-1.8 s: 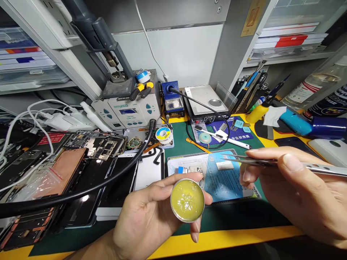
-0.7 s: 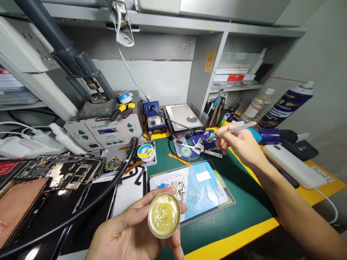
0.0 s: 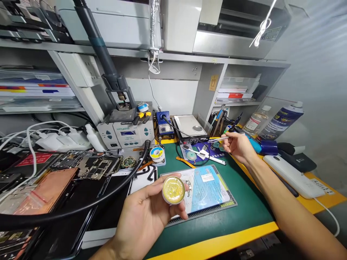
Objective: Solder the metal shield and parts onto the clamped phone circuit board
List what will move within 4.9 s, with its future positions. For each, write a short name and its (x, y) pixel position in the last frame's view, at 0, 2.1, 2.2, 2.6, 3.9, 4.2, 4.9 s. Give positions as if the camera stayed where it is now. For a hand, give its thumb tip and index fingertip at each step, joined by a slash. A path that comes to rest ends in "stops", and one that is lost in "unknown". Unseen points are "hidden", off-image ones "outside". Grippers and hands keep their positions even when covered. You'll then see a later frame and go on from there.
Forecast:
round tin of yellow flux: (173, 190) (158, 178) (157, 179) (154, 180) (164, 175) (163, 173) (162, 177)
grey soldering iron: (169, 122) (168, 119) (165, 115) (215, 103) (202, 159) (203, 159) (200, 164)
left hand: (167, 183)/(181, 178) (151, 175)/(161, 165) (149, 174)/(159, 168) (144, 175)/(159, 170) (153, 180)/(162, 163) (165, 182)/(158, 164) (164, 189)/(148, 163)
right hand: (218, 134)/(216, 134) (153, 121)/(154, 118) (155, 115)/(156, 113) (219, 96)/(212, 100) (204, 158)/(205, 158) (207, 157)/(207, 159) (203, 159)/(201, 163)

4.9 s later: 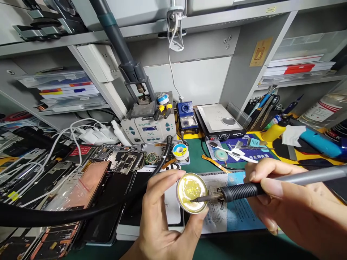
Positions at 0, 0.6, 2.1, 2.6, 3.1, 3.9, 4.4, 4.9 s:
round tin of yellow flux: (192, 193) (191, 195) (193, 199) (194, 200) (194, 201) (194, 202) (195, 202) (197, 202)
grey soldering iron: (258, 188) (253, 190) (263, 194) (260, 196) (261, 198) (264, 197) (265, 196) (280, 174)
left hand: (194, 205)/(175, 175) (194, 207)/(174, 178) (196, 204)/(176, 188) (196, 206)/(177, 190) (196, 208)/(177, 189) (197, 207)/(178, 190) (199, 209)/(178, 190) (199, 217)/(173, 177)
right hand: (260, 179)/(254, 182) (259, 181)/(251, 186) (269, 186)/(262, 190) (262, 191)/(258, 194) (265, 193)/(259, 195) (270, 192)/(265, 195) (265, 190)/(264, 194) (285, 167)/(281, 174)

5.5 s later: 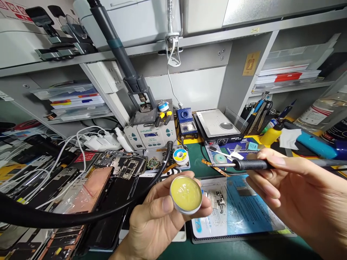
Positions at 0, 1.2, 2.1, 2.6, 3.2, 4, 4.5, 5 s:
round tin of yellow flux: (186, 194) (186, 202) (190, 195) (184, 191) (184, 195) stops
grey soldering iron: (266, 165) (259, 166) (252, 180) (248, 187) (241, 194) (240, 195) stops
left hand: (172, 203)/(192, 175) (167, 203)/(197, 182) (194, 210)/(178, 184) (190, 205)/(174, 179) (193, 206)/(170, 188) stops
right hand: (269, 158)/(261, 161) (261, 159)/(257, 161) (256, 175)/(247, 172) (252, 183)/(243, 182) (245, 194)/(236, 190) (245, 196)/(238, 193) (245, 194)/(237, 191) (246, 197)/(238, 194)

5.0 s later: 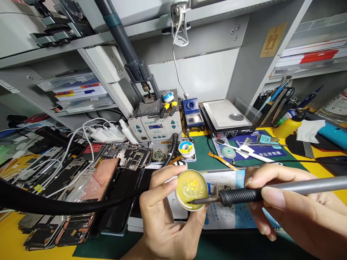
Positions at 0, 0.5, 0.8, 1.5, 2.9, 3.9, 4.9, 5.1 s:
round tin of yellow flux: (191, 190) (192, 190) (192, 190) (192, 191) (194, 195) (181, 205) (183, 200) (186, 201)
grey soldering iron: (258, 194) (259, 193) (260, 191) (261, 192) (273, 175) (274, 174) (269, 171) (268, 170)
left hand: (199, 200)/(177, 185) (200, 201)/(177, 184) (201, 200)/(177, 185) (202, 200)/(178, 185) (198, 223)/(192, 173) (160, 190)/(190, 192) (171, 175)/(195, 184) (171, 178)/(194, 183)
right hand: (265, 195)/(255, 190) (266, 193)/(255, 189) (263, 191)/(255, 187) (267, 193)/(257, 188) (279, 171)/(265, 169) (278, 169)/(265, 165) (273, 167)/(261, 163) (270, 165)/(261, 165)

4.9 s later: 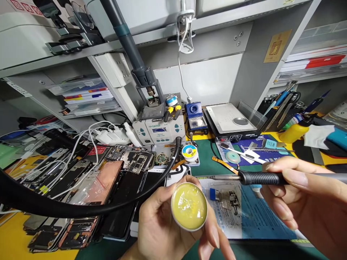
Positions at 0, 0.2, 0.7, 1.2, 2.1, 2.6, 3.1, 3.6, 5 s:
round tin of yellow flux: (189, 207) (192, 208) (198, 209) (200, 204) (198, 200) (199, 198) (199, 193) (191, 193) (187, 208)
grey soldering iron: (278, 178) (277, 178) (277, 178) (281, 178) (274, 174) (281, 169) (276, 175) (274, 174) (279, 179)
left hand: (176, 180)/(201, 190) (176, 183)/(200, 189) (176, 195)/(203, 189) (182, 196)/(204, 187) (182, 194)/(201, 184) (184, 185)/(204, 179) (183, 178)/(204, 174) (183, 172)/(209, 187) (187, 180)/(202, 207)
right hand: (282, 175)/(269, 170) (280, 173)/(269, 172) (280, 170)/(266, 168) (285, 173)/(271, 168) (275, 168)/(266, 171) (281, 157)/(268, 170) (274, 168)/(261, 169) (275, 166)/(261, 165) (283, 174)/(269, 166)

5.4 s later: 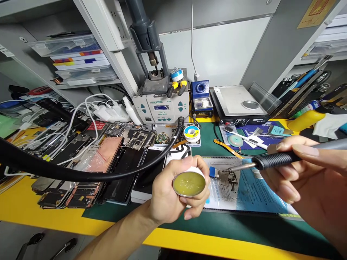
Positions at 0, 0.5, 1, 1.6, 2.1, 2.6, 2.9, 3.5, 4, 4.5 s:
round tin of yellow flux: (189, 183) (179, 162) (178, 159) (200, 150) (200, 161) (202, 163) (208, 156) (215, 157) (217, 159) (218, 160)
grey soldering iron: (290, 157) (298, 137) (323, 140) (306, 142) (284, 155) (266, 157) (283, 152) (291, 153) (283, 155) (284, 155)
left hand: (191, 157)/(202, 181) (175, 141)/(194, 160) (180, 141)/(195, 151) (203, 131)/(212, 152) (200, 144)/(208, 166) (199, 147)/(211, 162) (200, 145)/(216, 153) (204, 148)/(220, 146) (207, 150)/(217, 149) (208, 150)/(219, 149)
right hand: (293, 148)/(282, 148) (282, 130)/(278, 132) (296, 131)/(293, 139) (290, 132)/(290, 142) (284, 150)/(268, 151) (261, 155)/(252, 154) (279, 147)/(265, 150) (290, 151)/(277, 155) (277, 153)/(263, 155) (279, 154)/(263, 151)

